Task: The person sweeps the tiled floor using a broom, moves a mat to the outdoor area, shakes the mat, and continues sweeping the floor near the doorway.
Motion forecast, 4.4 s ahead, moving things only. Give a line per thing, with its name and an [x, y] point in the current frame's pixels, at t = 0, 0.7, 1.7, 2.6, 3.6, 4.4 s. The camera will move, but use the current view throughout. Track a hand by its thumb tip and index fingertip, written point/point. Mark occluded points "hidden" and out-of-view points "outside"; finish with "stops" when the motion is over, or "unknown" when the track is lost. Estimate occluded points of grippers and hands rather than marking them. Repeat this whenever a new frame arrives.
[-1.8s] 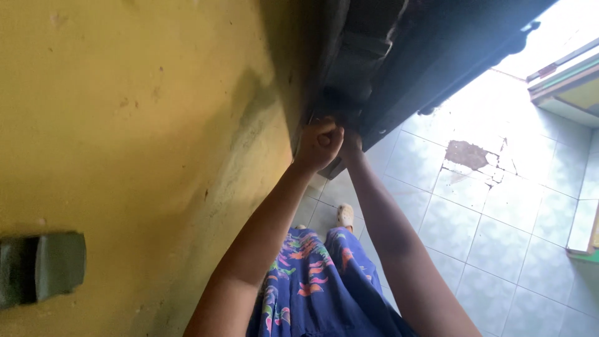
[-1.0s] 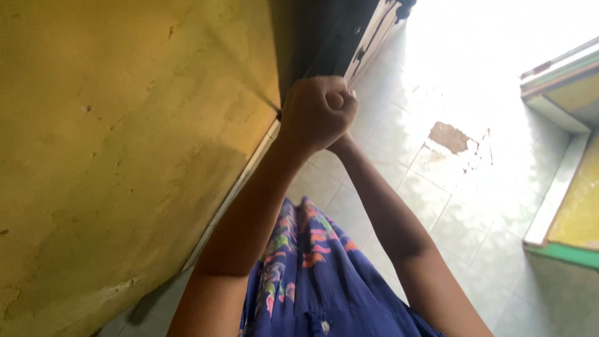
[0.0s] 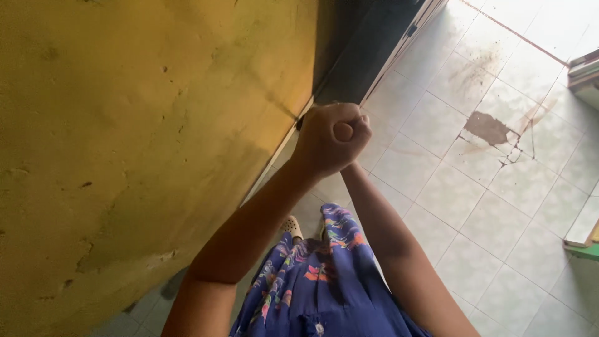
broom with white handle, orange cap and black head: [343, 132] [359, 167] [380, 183] [341, 238] [372, 262] outside
left hand: [364, 119]/[351, 131] [368, 188]/[347, 184] [404, 203]/[393, 193] [434, 190]/[421, 189] [421, 321]/[409, 310] outside
right hand: [351, 117]/[336, 124] [332, 153]/[314, 155] [385, 185]/[378, 184] [303, 219]/[307, 217] [364, 233]/[362, 230] [268, 311]/[266, 306]

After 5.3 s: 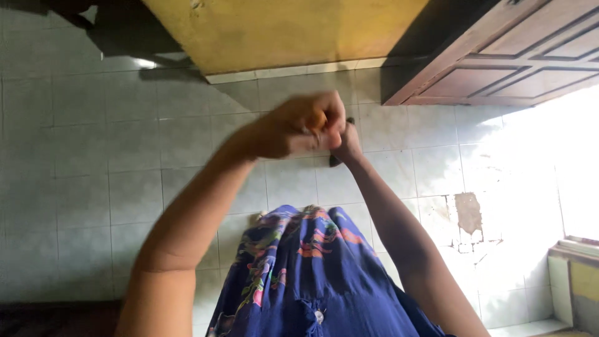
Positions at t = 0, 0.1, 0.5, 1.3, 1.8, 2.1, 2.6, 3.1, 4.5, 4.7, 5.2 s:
broom with white handle, orange cap and black head: [329, 129] [293, 108] [205, 134] [333, 173] [449, 173] [485, 166] [462, 213] [502, 197] outside outside outside
left hand: [344, 146]/[330, 133] [320, 135]/[293, 121] [183, 164]/[152, 155] [335, 208]/[325, 202] [483, 192]/[460, 190] [500, 192]/[499, 183] outside [547, 237]/[557, 233] outside outside outside
right hand: [337, 116]/[329, 112] [312, 108]/[305, 103] [167, 147]/[161, 145] [308, 178]/[311, 159] [415, 171]/[418, 166] [454, 159]/[459, 155] [401, 189]/[401, 184] [462, 187]/[464, 186] [561, 138]/[561, 144] [596, 109]/[595, 117] [557, 91]/[556, 95]

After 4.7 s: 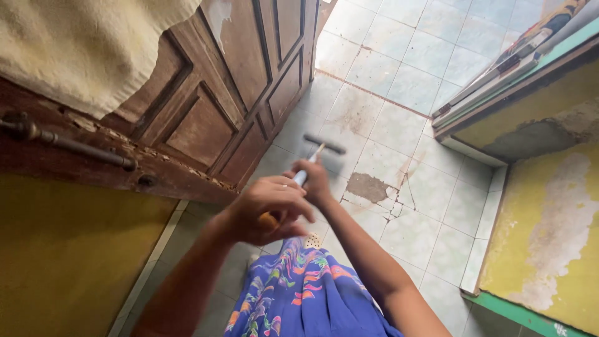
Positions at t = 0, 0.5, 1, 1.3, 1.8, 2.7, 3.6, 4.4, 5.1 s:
broom with white handle, orange cap and black head: [300, 176] [276, 140] [298, 86] [310, 67] [356, 38] [352, 26] [368, 45] [341, 16] [343, 38]
left hand: [306, 238]/[302, 221] [283, 164]/[274, 157] [292, 122]/[286, 112] [328, 65]/[313, 59] [367, 64]/[355, 51] [358, 51]/[346, 36] [365, 79]/[358, 67] [338, 41]/[329, 31] [332, 67]/[327, 51]
right hand: [287, 175]/[295, 175] [271, 149]/[275, 150] [291, 96]/[299, 99] [304, 91]/[308, 90] [337, 57]/[345, 58] [335, 36]/[341, 41] [354, 53]/[362, 53] [327, 22]/[334, 31] [341, 45]/[342, 44]

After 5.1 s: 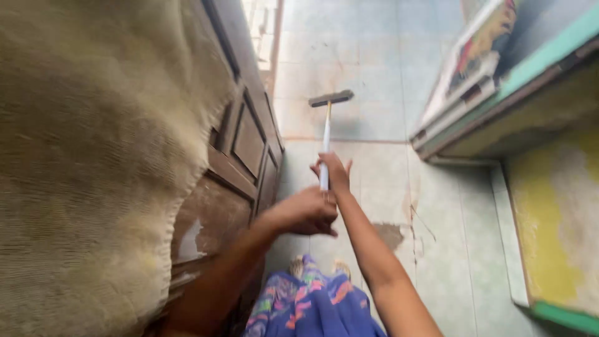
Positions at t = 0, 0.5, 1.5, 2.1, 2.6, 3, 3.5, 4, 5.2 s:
broom with white handle, orange cap and black head: [324, 168] [379, 204] outside [432, 191] [426, 242] [381, 179] [485, 238] outside outside
left hand: [335, 233]/[322, 218] [392, 263]/[381, 245] outside [440, 266]/[440, 251] [454, 224]/[438, 211] [392, 241]/[389, 228] [541, 241]/[522, 220] outside outside
right hand: [318, 158]/[318, 155] [359, 196]/[366, 193] [460, 313]/[460, 320] [401, 176]/[413, 173] [400, 237]/[402, 243] [354, 166]/[361, 169] [444, 214]/[446, 225] outside [574, 216]/[577, 227]

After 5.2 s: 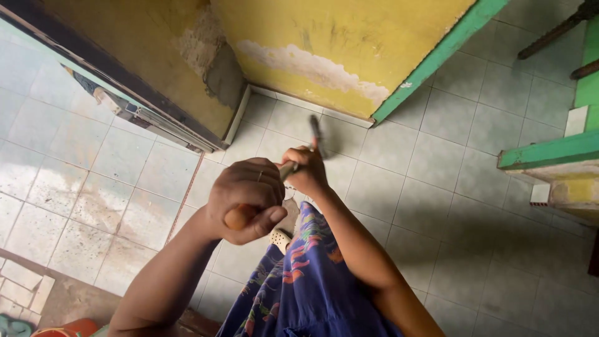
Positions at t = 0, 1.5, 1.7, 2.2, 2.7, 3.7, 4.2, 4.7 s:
broom with white handle, orange cap and black head: [288, 168] [234, 143] [230, 147] [225, 172] [147, 246] [119, 247] [208, 231] [125, 233]
left hand: [279, 212]/[260, 215] [235, 142]/[229, 155] [242, 144]/[228, 161] [220, 189]/[208, 202] [125, 323]/[98, 336] [104, 331]/[86, 325] [153, 268]/[146, 275] [149, 285]/[127, 283]
right hand: [278, 167]/[289, 167] [240, 154]/[240, 150] [240, 163]/[240, 158] [240, 175]/[235, 170] [170, 233]/[179, 228] [139, 242]/[149, 231] [233, 235]/[236, 226] [142, 236]/[148, 226]

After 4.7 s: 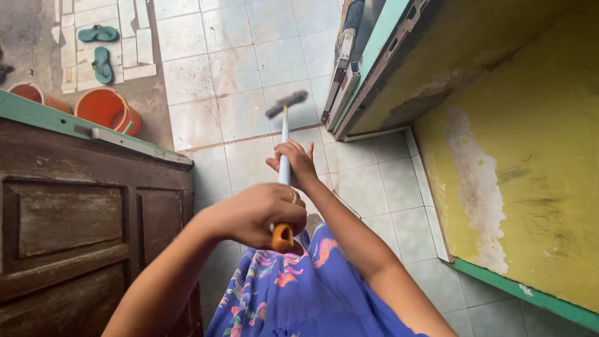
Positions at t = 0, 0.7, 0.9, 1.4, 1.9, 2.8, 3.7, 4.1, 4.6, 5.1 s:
broom with white handle, orange cap and black head: [285, 166] [289, 143] [253, 190] [241, 176] [157, 272] [91, 74] outside [13, 1] [47, 8] outside
left hand: [293, 252]/[282, 230] [326, 202]/[303, 193] [227, 253]/[216, 234] [281, 218]/[265, 217] [111, 307]/[107, 296] [70, 63]/[43, 74] outside outside outside outside
right hand: [268, 161]/[279, 160] [278, 148]/[280, 137] [255, 197]/[252, 194] [245, 177]/[239, 165] [182, 275]/[186, 267] [121, 107]/[134, 99] [29, 34]/[28, 41] [31, 40]/[29, 42] [79, 42]/[87, 41] [36, 8]/[46, 8]

